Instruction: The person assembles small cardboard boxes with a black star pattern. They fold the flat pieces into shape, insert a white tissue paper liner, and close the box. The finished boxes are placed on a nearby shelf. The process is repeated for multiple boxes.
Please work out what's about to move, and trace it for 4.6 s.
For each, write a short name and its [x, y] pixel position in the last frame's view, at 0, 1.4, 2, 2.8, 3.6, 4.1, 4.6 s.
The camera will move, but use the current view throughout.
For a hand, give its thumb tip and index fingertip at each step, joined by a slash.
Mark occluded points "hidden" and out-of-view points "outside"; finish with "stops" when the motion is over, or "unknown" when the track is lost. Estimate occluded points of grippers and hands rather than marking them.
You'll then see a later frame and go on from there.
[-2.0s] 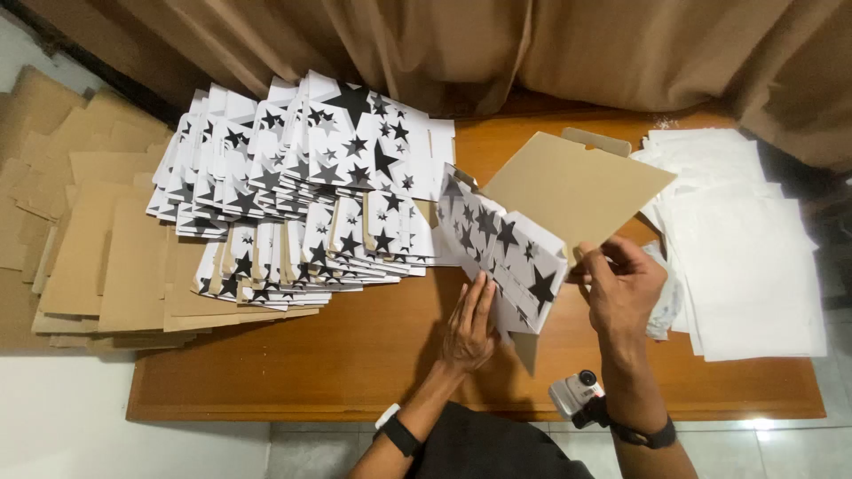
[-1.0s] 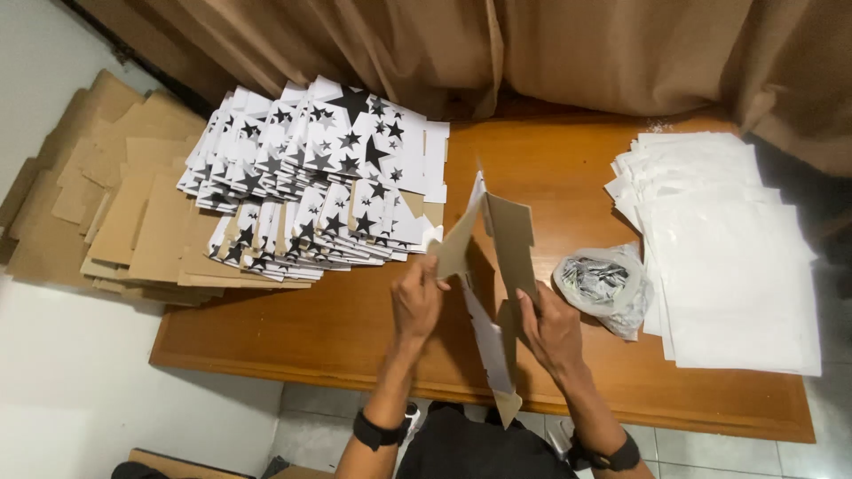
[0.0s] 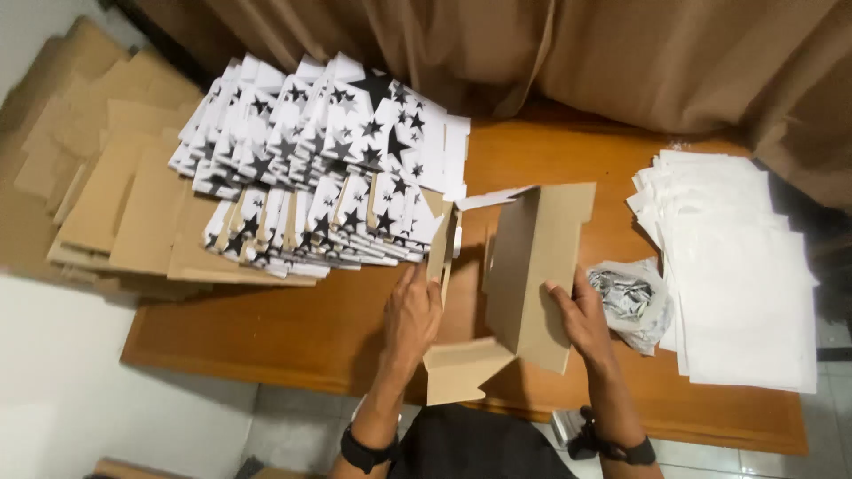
left hand: [432, 279]/[430, 269] [506, 264]/[499, 227] [495, 248]/[520, 237] [492, 249]/[497, 214] [523, 286]/[497, 228] [508, 290]/[485, 222] [505, 271]/[478, 217]
right hand: [553, 286]/[553, 267] [502, 352]/[530, 280] [540, 318]/[561, 271] [524, 314]/[550, 261] [494, 364]/[527, 277] [488, 352]/[525, 276] [520, 327]/[527, 276]

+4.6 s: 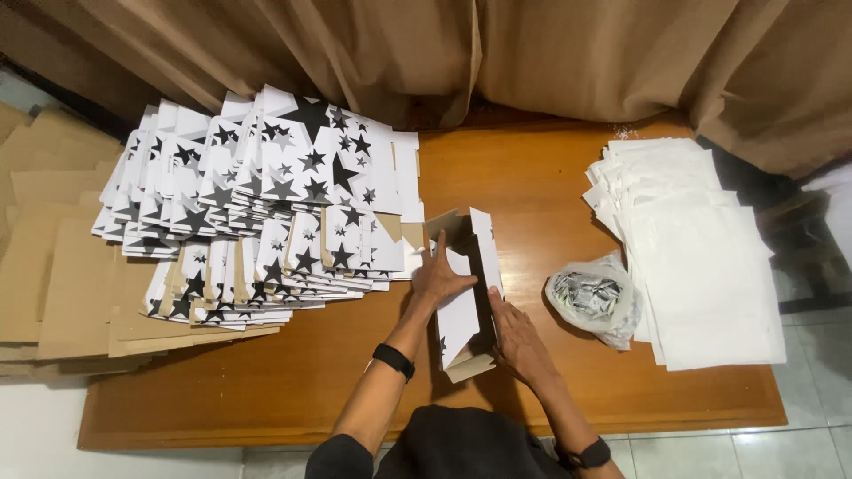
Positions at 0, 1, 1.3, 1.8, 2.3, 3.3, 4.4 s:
star-patterned cardboard box: [467, 294] [468, 292] [471, 292] [479, 302] [497, 310] [520, 317] [490, 332]
left hand: [474, 284]/[439, 231] [461, 274]/[431, 226] [451, 250]/[414, 207] [423, 250]/[425, 240] [457, 252]/[451, 233] [445, 325]/[446, 289] [447, 375]/[440, 332]
right hand: [496, 342]/[495, 289] [478, 340]/[482, 296] [481, 347]/[490, 294] [512, 326]/[537, 285] [544, 327]/[554, 322] [596, 321]/[586, 303] [522, 349]/[529, 311]

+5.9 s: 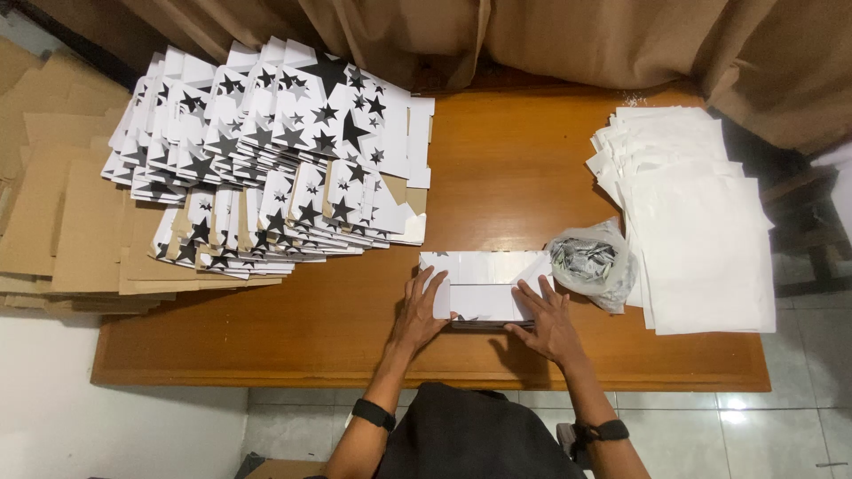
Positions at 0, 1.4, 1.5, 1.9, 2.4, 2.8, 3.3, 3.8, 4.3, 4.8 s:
star-patterned cardboard box: [485, 287] [480, 287] [480, 287] [480, 287] [480, 289] [480, 288] [478, 286] [484, 234] [471, 268] [479, 277]
left hand: [455, 319]/[445, 274] [462, 326]/[445, 283] [461, 322]/[445, 284] [457, 320]/[447, 293] [454, 322]/[450, 292] [451, 305]/[428, 268] [449, 304]/[414, 266] [430, 273]/[401, 245] [435, 301]/[400, 281] [407, 306]/[408, 324]
right hand: [505, 328]/[513, 288] [503, 317]/[512, 286] [501, 318]/[511, 286] [501, 319]/[511, 287] [503, 321]/[511, 289] [508, 318]/[519, 291] [507, 315]/[558, 271] [544, 273]/[566, 258] [525, 311]/[537, 298] [523, 304]/[565, 277]

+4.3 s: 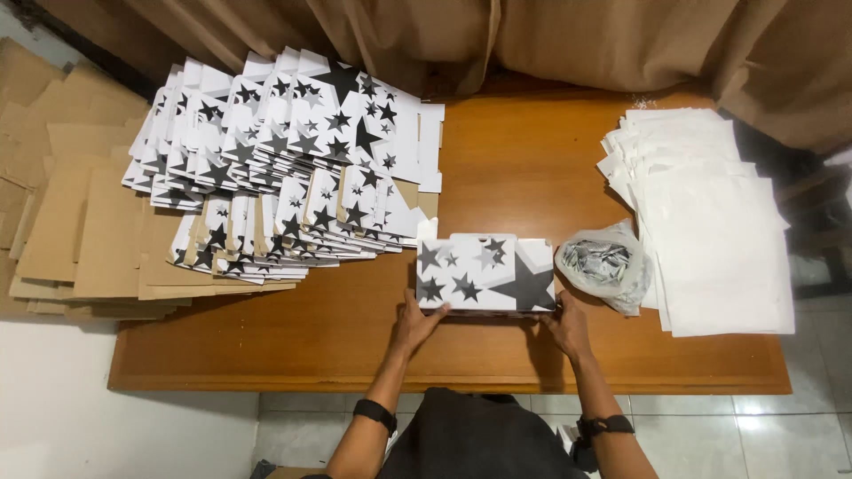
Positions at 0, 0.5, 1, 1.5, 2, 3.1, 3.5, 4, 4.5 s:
star-patterned cardboard box: [485, 274] [494, 283] [494, 280] [509, 283] [504, 286] [498, 267] [495, 269] [496, 265] [500, 261]
left hand: [449, 307]/[414, 288] [422, 313]/[423, 331] [466, 315]/[451, 297] [456, 252]/[439, 232] [462, 304]/[437, 279] [439, 253]/[438, 236] [442, 254]/[435, 238] [445, 310]/[436, 284] [456, 304]/[444, 280]
right hand: [541, 316]/[552, 303] [538, 310]/[580, 282] [513, 323]/[538, 286] [550, 318]/[567, 315] [565, 300]/[582, 290] [557, 274]/[561, 243] [553, 274]/[560, 243] [532, 311]/[567, 281] [551, 306]/[588, 280]

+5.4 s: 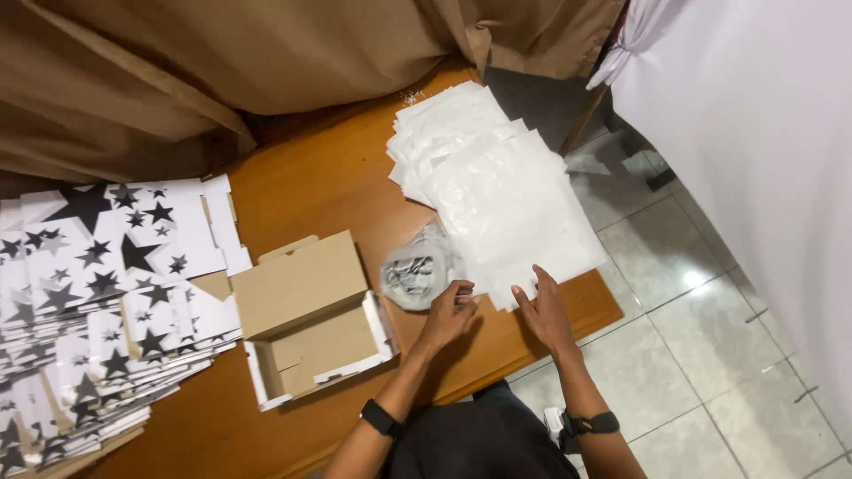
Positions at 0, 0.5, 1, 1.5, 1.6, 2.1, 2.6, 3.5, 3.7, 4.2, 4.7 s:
white tissue paper sheet: [516, 217] [511, 221] [528, 210] [462, 278] [427, 279] [342, 379] [303, 357] [287, 355] [299, 351] [322, 354] [326, 358]
left hand: [477, 297]/[471, 286] [506, 274]/[487, 265] [504, 258]/[495, 225] [449, 285]/[449, 288] [411, 308]/[414, 307] [240, 384]/[235, 373] [238, 374]/[235, 371] [255, 367]/[255, 355] [288, 372]/[287, 346] [295, 375]/[304, 330] [292, 386]/[305, 337]
right hand: [514, 287]/[536, 266] [543, 248]/[570, 226] [552, 235]/[547, 227] [533, 291]/[515, 276] [515, 298]/[499, 283] [411, 307]/[414, 298] [361, 294]/[369, 286] [341, 343]/[318, 327] [333, 349]/[310, 328] [352, 353]/[329, 321] [359, 347]/[341, 322]

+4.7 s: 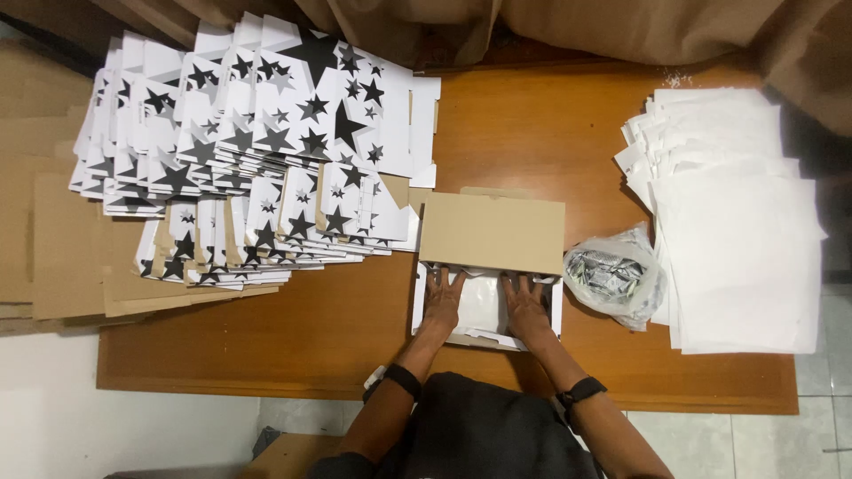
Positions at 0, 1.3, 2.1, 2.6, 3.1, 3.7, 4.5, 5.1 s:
star-patterned cardboard box: [490, 271] [490, 271] [490, 271] [489, 278] [496, 259] [497, 278] [493, 292] [493, 290]
small silica gel packet: hidden hidden [559, 293] [479, 296] [479, 296] [479, 296] hidden hidden
left hand: [438, 314]/[464, 274] [615, 285]/[620, 267] [550, 293]/[545, 287] [437, 285]/[433, 276] [430, 256]/[425, 246] [408, 243]/[419, 240] [467, 335]/[468, 307] [452, 324]/[472, 312]
right hand: [517, 307]/[506, 276] [649, 279]/[651, 273] [568, 295]/[564, 288] [519, 293]/[526, 275] [562, 246]/[587, 235] [623, 246]/[582, 248] [505, 337]/[515, 298] [519, 335]/[503, 313]

